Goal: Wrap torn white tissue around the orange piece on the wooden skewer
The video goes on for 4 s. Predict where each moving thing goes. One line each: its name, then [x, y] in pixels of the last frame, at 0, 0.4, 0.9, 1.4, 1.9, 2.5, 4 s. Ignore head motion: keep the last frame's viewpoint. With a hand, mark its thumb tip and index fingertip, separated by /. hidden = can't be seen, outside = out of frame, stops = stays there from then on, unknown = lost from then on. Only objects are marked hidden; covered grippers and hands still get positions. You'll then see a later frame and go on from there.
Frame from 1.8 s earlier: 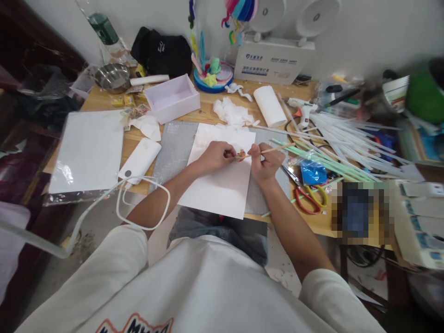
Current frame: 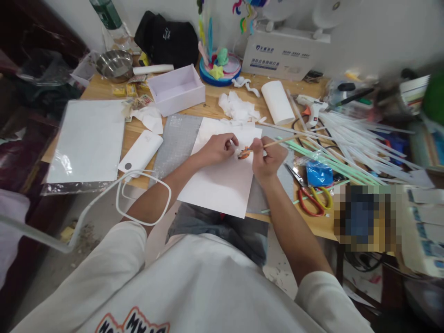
wooden skewer: [269, 144] [281, 145] [284, 143] [276, 144] [277, 143] [276, 143] [280, 146]
left hand: [231, 150]/[237, 148] [228, 131]/[232, 129] [246, 125]/[248, 127] [243, 134]/[240, 138] [234, 152]/[235, 154] [233, 156]/[237, 157] [238, 153]/[238, 154]
right hand: [256, 138]/[254, 154] [275, 136]/[260, 151] [282, 135]/[264, 148] [261, 137]/[253, 152] [271, 135]/[258, 148] [268, 134]/[255, 147] [278, 137]/[262, 150]

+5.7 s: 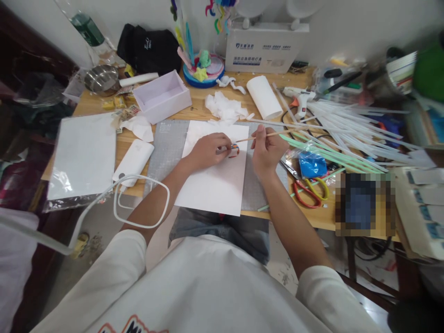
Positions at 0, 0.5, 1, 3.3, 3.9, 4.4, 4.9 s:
wooden skewer: [267, 135] [280, 130] [267, 134] hidden [267, 117] [264, 119] [266, 129]
torn white tissue scrap: hidden hidden hidden [246, 123] [244, 130] [242, 129] [241, 131]
left hand: [230, 151]/[231, 153] [233, 143]/[233, 146] [232, 143]/[233, 147] [246, 122]/[245, 129] [248, 128]/[245, 137] [247, 132]/[240, 136] [242, 133]/[238, 134]
right hand: [261, 125]/[251, 137] [277, 119]/[261, 131] [259, 127]/[250, 141] unknown

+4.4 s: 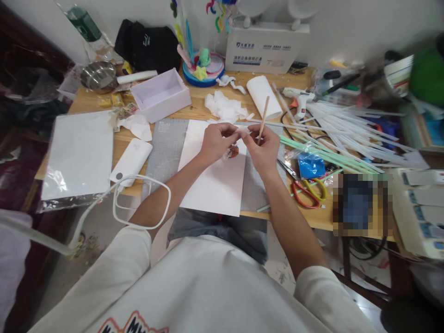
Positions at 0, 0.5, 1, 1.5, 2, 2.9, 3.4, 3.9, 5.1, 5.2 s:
wooden skewer: [264, 120] [266, 130] [262, 134] [264, 133] [265, 135] [262, 136] [252, 129] hidden [264, 134] [264, 134]
torn white tissue scrap: [241, 130] [241, 131] [229, 142] [231, 146] hidden hidden hidden hidden hidden hidden
left hand: [247, 132]/[240, 136] [242, 133]/[238, 135] [230, 142]/[229, 143] [231, 146]/[234, 146] [231, 144]/[233, 146] [230, 141]/[232, 144] [220, 135]/[229, 137] [213, 116]/[220, 115] [228, 156]/[227, 158] [226, 155]/[227, 157]
right hand: [240, 133]/[244, 133] [266, 120]/[251, 132] [259, 122]/[251, 137] [259, 120]/[251, 136] [257, 128]/[250, 142] [249, 131]/[246, 146] [235, 129]/[240, 144] unknown

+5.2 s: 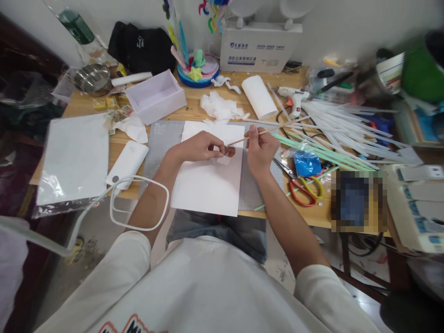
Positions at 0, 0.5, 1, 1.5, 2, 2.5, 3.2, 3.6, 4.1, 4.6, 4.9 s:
left hand: [222, 156]/[223, 158] [222, 148]/[226, 150] [225, 145]/[227, 147] [224, 144]/[226, 147] [220, 140]/[227, 139] [222, 147]/[227, 144] [217, 147]/[227, 143] [223, 151]/[228, 143] [221, 150]/[228, 143] [220, 148]/[227, 144] [223, 148]/[228, 149]
right hand: [252, 125]/[244, 138] [254, 125]/[244, 138] [258, 127]/[247, 139] [246, 131]/[242, 146] [236, 129]/[238, 146] [256, 127]/[246, 139] [245, 131]/[239, 145] [242, 133]/[237, 147] [250, 129]/[241, 142] stops

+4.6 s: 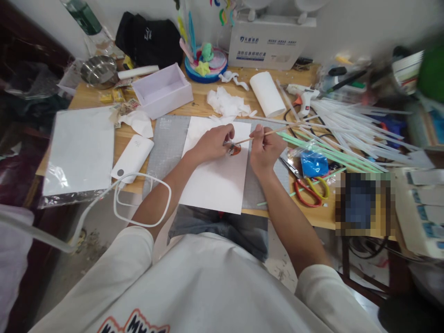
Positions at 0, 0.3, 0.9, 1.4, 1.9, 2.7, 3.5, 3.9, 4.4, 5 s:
wooden skewer: [266, 134] [270, 134] [265, 135] [262, 137] [274, 135] [303, 129] [271, 116] [271, 117] [270, 116] [272, 138]
torn white tissue scrap: hidden hidden hidden hidden hidden [256, 107] [244, 135] [244, 136] [243, 136] [234, 143]
left hand: [226, 145]/[233, 141] [228, 145]/[234, 146] [226, 146]/[233, 144] [227, 150]/[233, 145] [229, 144]/[232, 144] [249, 108]/[249, 114] [243, 128]/[241, 135] [243, 129]/[240, 134] [236, 127]/[236, 122] [228, 143]/[233, 140]
right hand: [261, 125]/[250, 138] [261, 127]/[249, 141] [255, 129]/[246, 144] [248, 132]/[243, 147] [273, 125]/[257, 137] [303, 118]/[278, 131] [250, 128]/[251, 132] [246, 127]/[251, 134] [251, 124]/[251, 133] [271, 128]/[257, 140]

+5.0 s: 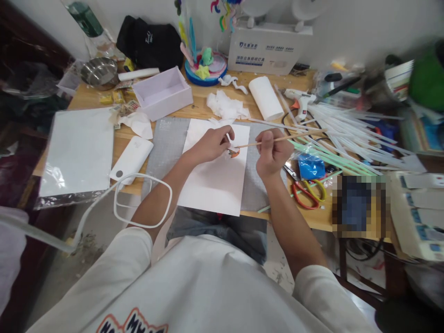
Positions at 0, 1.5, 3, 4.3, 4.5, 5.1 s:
wooden skewer: [271, 141] [263, 140] [264, 143] [258, 133] [271, 137] [276, 134]
left hand: [227, 145]/[233, 142] [226, 145]/[236, 142] [226, 145]/[236, 140] [221, 143]/[232, 138] [219, 133]/[230, 129] [207, 113]/[212, 116]
right hand: [270, 131]/[256, 143] [249, 136]/[249, 150] [251, 137]/[248, 150] [254, 124]/[247, 138] [276, 125]/[258, 139] [277, 124]/[258, 140]

